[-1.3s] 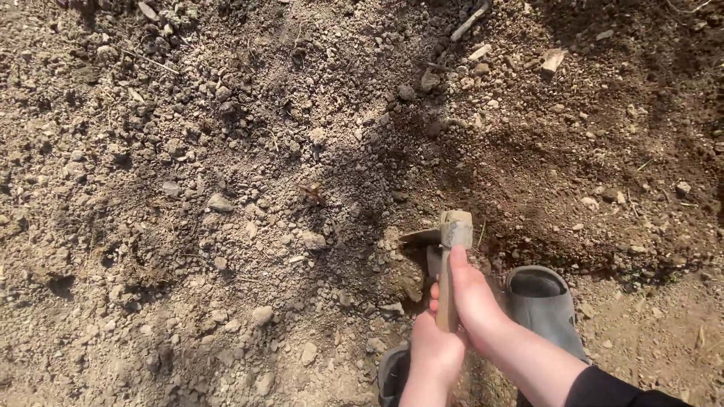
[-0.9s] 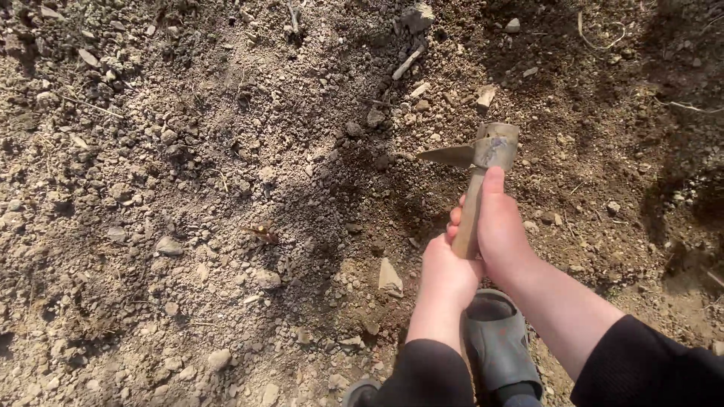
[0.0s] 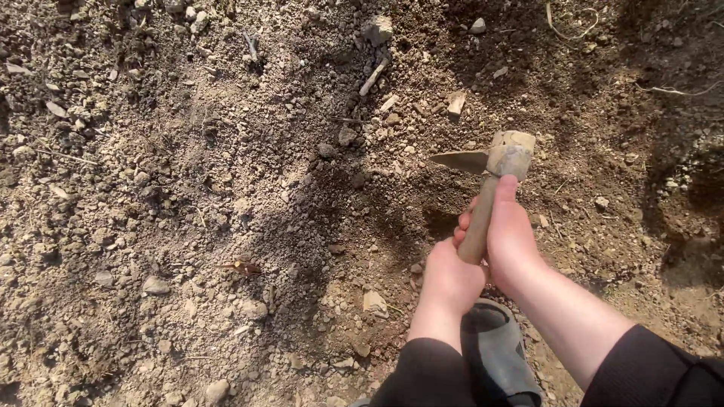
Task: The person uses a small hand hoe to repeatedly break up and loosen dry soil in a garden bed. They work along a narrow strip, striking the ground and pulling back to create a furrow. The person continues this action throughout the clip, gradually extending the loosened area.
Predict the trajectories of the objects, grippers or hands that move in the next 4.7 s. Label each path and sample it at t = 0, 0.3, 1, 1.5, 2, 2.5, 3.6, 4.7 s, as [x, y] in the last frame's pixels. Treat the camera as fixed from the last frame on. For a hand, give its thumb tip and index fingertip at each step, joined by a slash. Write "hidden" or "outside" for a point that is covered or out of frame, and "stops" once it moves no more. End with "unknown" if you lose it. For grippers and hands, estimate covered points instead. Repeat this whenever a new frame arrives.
small hand hoe with wooden handle: [492, 187] [442, 249] [448, 170] [384, 246] [385, 216] [393, 281] [507, 201] [584, 233]
left hand: [484, 273]/[480, 261] [445, 336]/[445, 325] [450, 205]/[454, 231] [384, 278]/[396, 308] [384, 251]/[394, 279] [385, 316]/[392, 343] [501, 234]/[498, 282] [576, 262]/[572, 286]
right hand: [511, 178]/[469, 208] [451, 236]/[432, 270] [461, 152]/[432, 191] [385, 228]/[371, 268] [389, 203]/[371, 239] [355, 298]/[371, 305] [534, 184]/[481, 212] [609, 224]/[560, 247]

